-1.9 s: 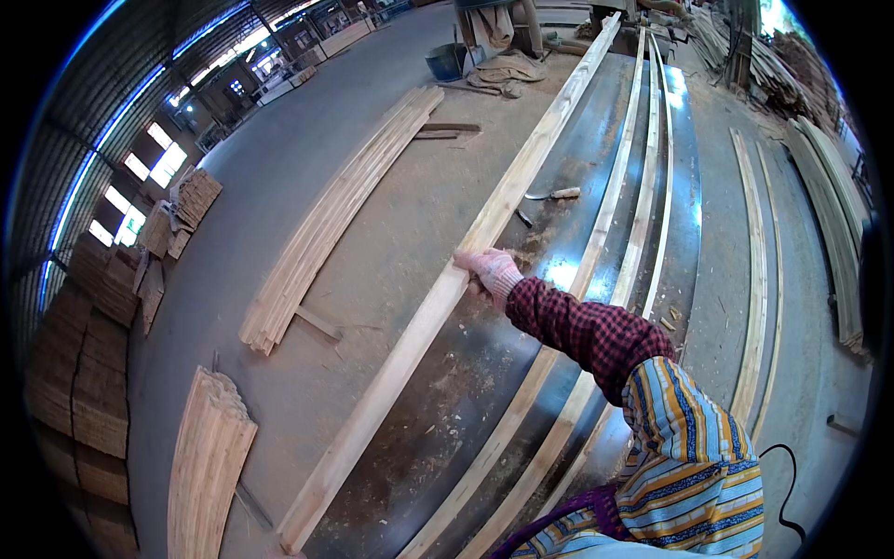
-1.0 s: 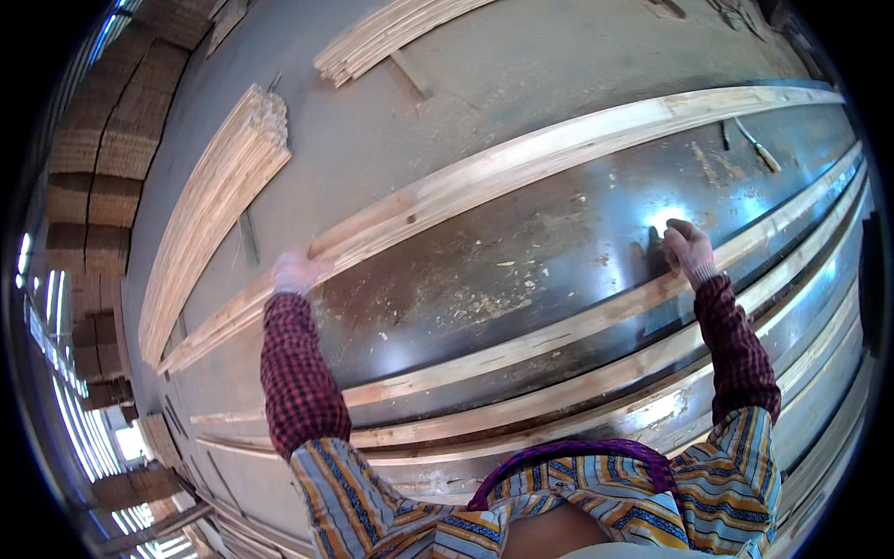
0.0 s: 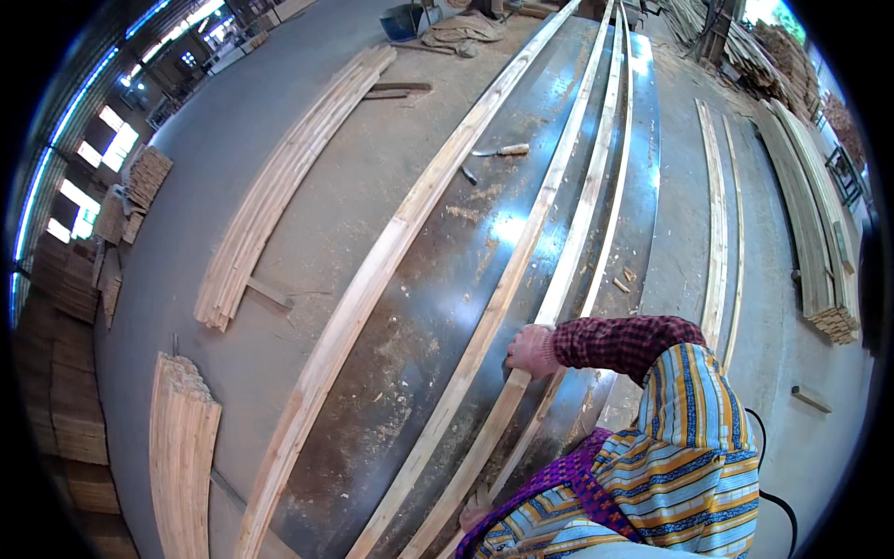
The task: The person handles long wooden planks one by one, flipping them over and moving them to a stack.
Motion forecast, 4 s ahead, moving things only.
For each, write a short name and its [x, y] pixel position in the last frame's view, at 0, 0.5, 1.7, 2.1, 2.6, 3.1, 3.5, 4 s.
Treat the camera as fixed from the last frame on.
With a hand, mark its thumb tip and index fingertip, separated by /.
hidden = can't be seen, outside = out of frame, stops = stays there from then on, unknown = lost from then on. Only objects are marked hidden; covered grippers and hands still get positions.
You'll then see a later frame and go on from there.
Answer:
long wooden plank: [553, 303] [566, 360] [628, 275] [648, 201] [623, 237] [623, 233] [628, 234] [650, 197]
long wooden plank: [590, 303] [614, 366] [659, 273] [667, 184] [670, 129] [677, 155] [688, 174] [705, 149]
long wooden plank: [508, 279] [508, 279] [508, 279] [508, 279] [561, 198] [561, 274] [556, 271] [595, 238]
left hand: [487, 490]/[468, 479] [495, 499]/[479, 497] [487, 511]/[460, 506] [555, 428]/[527, 420] [554, 417]/[535, 422] [554, 417]/[530, 421] [550, 418]/[525, 418] [558, 412]/[535, 413]
right hand: [536, 375]/[518, 363] [504, 434]/[500, 422] [587, 353]/[573, 328] [584, 316]/[570, 300] [553, 240]/[545, 239] [540, 352]/[531, 346] [533, 340]/[521, 337] [571, 326]/[555, 321]

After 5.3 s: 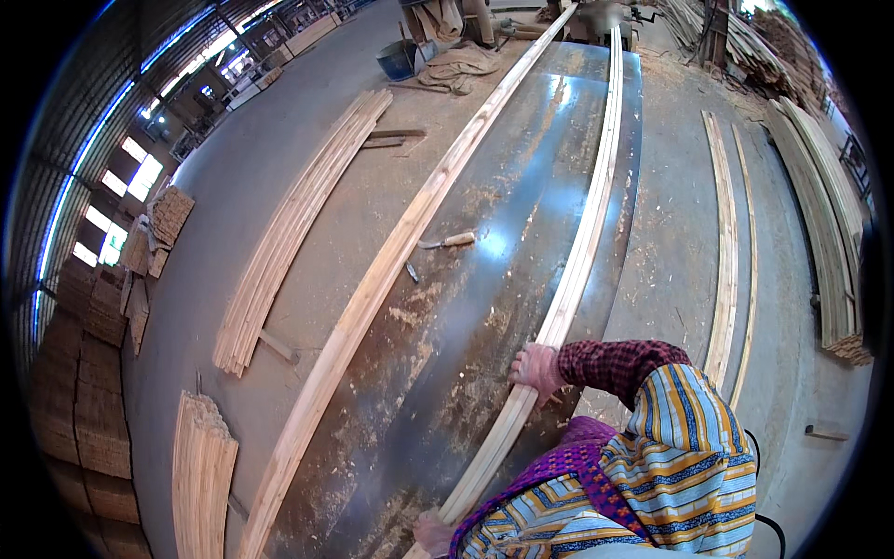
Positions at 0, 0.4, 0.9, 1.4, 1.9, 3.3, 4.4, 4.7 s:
long wooden plank: [557, 324] [574, 297] [537, 342] [532, 338] [488, 423] [483, 419] [495, 396] [495, 398]
long wooden plank: [566, 327] [581, 299] [545, 345] [541, 341] [495, 426] [491, 422] [503, 400] [503, 401]
long wooden plank: [549, 321] [571, 290] [532, 330] [528, 328] [482, 416] [478, 412] [489, 389] [489, 392]
left hand: [455, 512]/[437, 509] [493, 493]/[465, 487] [335, 516]/[323, 510] unknown
right hand: [542, 403]/[523, 376] [560, 381]/[543, 347] [519, 422]/[500, 400] [520, 413]/[496, 394] [519, 404]/[493, 387] [515, 408]/[490, 388] [509, 411]/[482, 388] [508, 412]/[484, 391]

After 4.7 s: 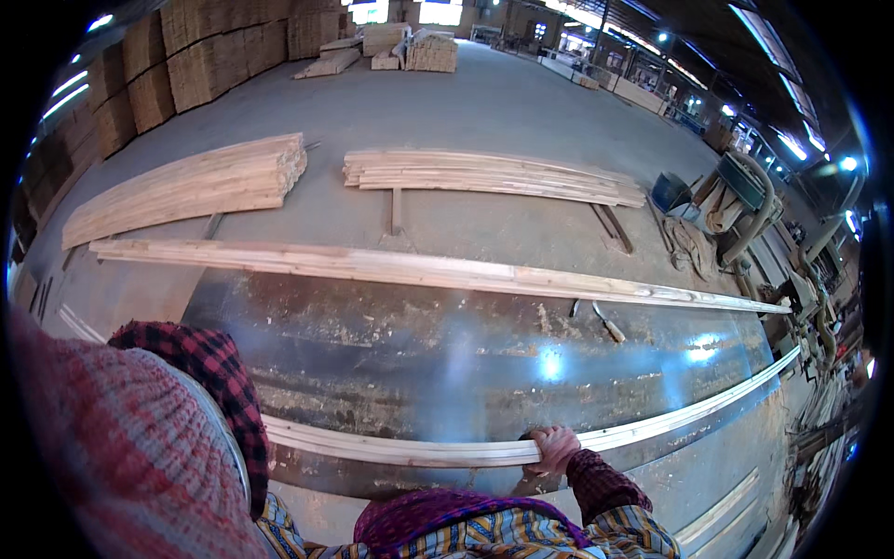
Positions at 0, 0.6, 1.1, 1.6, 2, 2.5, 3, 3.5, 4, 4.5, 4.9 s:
long wooden plank: [514, 453] [580, 444] [581, 443] [619, 433] [618, 438] [629, 431] [643, 431] stops
long wooden plank: [514, 461] [580, 452] [581, 450] [618, 441] [617, 446] [629, 438] [642, 438] stops
long wooden plank: [514, 446] [578, 437] [579, 435] [617, 425] [615, 430] [625, 424] [639, 425] stops
left hand: [245, 300]/[234, 255] [290, 265]/[244, 203] [447, 473]/[436, 434] [431, 464]/[418, 434] [419, 450]/[409, 428] [420, 442]/[418, 433] [456, 469]/[440, 441] [447, 460]/[437, 442] [426, 456]/[421, 435] [428, 454]/[421, 433] [441, 471]/[430, 437]
right hand: [529, 468]/[533, 438] [525, 468]/[530, 440] [519, 467]/[522, 436] [572, 457]/[570, 428] [565, 463]/[566, 442] [574, 457]/[575, 434] [591, 418]/[592, 420] [599, 409]/[600, 413] stops

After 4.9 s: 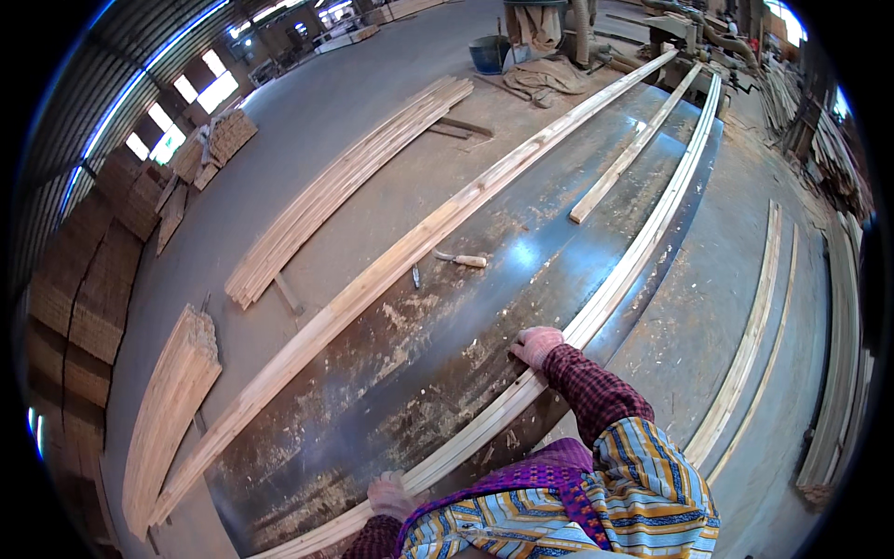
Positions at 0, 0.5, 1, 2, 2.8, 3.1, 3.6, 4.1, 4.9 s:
long wooden plank: [636, 147] [636, 147] [636, 147] [636, 147] [636, 147] [636, 147] [636, 147] [636, 147] [485, 301]
right hand: [511, 347]/[524, 344] [510, 348]/[522, 344] [513, 345]/[524, 341] [510, 347]/[522, 345] [508, 347]/[520, 344] [508, 348]/[520, 346] [510, 348]/[521, 345] [512, 346]/[522, 343] [460, 321]/[460, 318]

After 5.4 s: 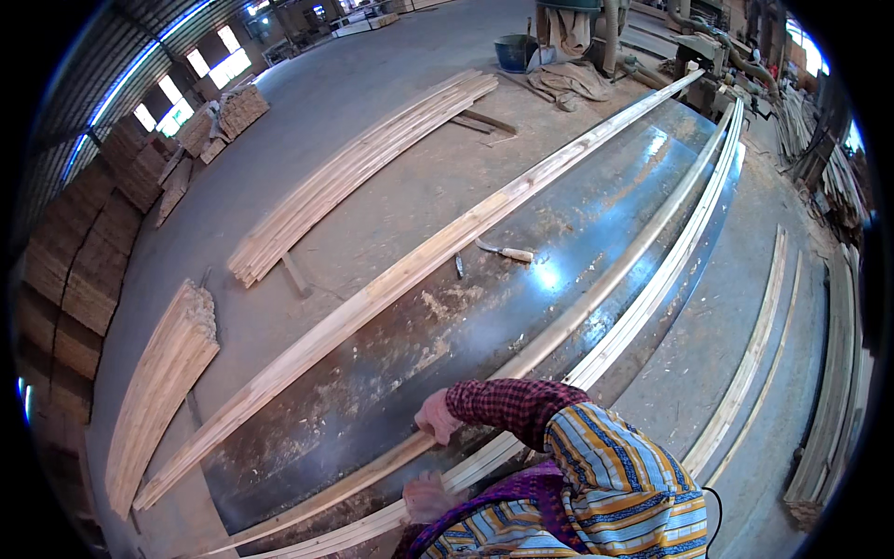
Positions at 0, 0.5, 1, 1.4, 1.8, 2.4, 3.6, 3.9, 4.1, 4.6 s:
long wooden plank: [517, 368] [533, 393] [385, 498] [389, 485] [374, 466] [459, 442] [599, 348] stops
left hand: [465, 494]/[435, 473] [457, 492]/[430, 476] [469, 470]/[447, 450] [471, 476]/[450, 455] [471, 482]/[448, 464] [472, 482]/[446, 464] [472, 504]/[439, 478] [491, 494]/[452, 465] stops
right hand: [447, 442]/[435, 432] [460, 442]/[451, 436] [499, 406]/[490, 391] [492, 406]/[482, 390] [422, 422]/[421, 406] [554, 375]/[557, 363] [538, 388]/[546, 385] [537, 384]/[546, 381] stops

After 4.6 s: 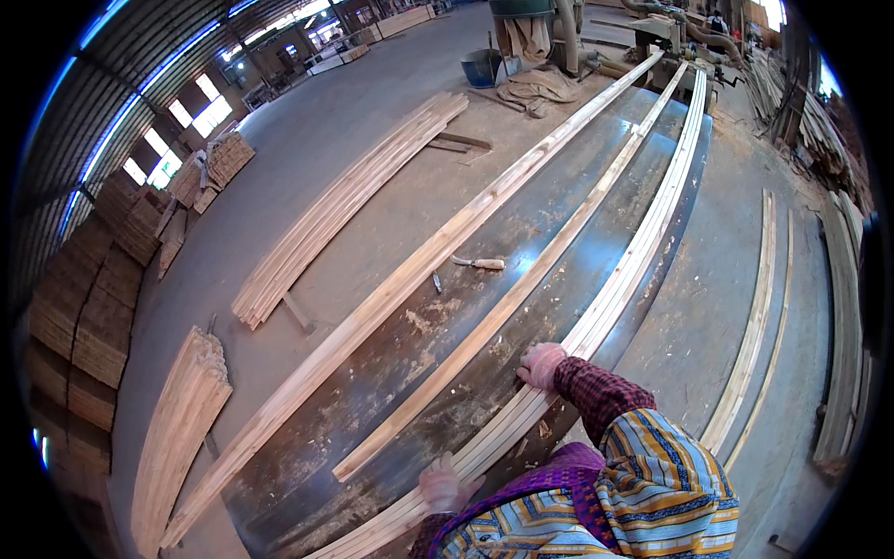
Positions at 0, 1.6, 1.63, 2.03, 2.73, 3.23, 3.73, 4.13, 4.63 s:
long wooden plank: [528, 282] [487, 340] [482, 345] [468, 364] [521, 295] [458, 376] [400, 431] [397, 464] [454, 403]
left hand: [482, 479]/[446, 454] [485, 482]/[449, 458] [485, 482]/[449, 458] [483, 480]/[449, 454] [466, 502]/[429, 479] [472, 495]/[435, 472] [476, 492]/[443, 470] [476, 492]/[445, 470] [438, 519]/[409, 493]
right hand: [519, 371]/[531, 368] [503, 341]/[495, 320] [498, 346]/[490, 326] [480, 372]/[463, 356] [559, 305]/[554, 287] [524, 321]/[505, 303] [453, 394]/[440, 378] [417, 439]/[426, 434] [440, 444]/[436, 435]

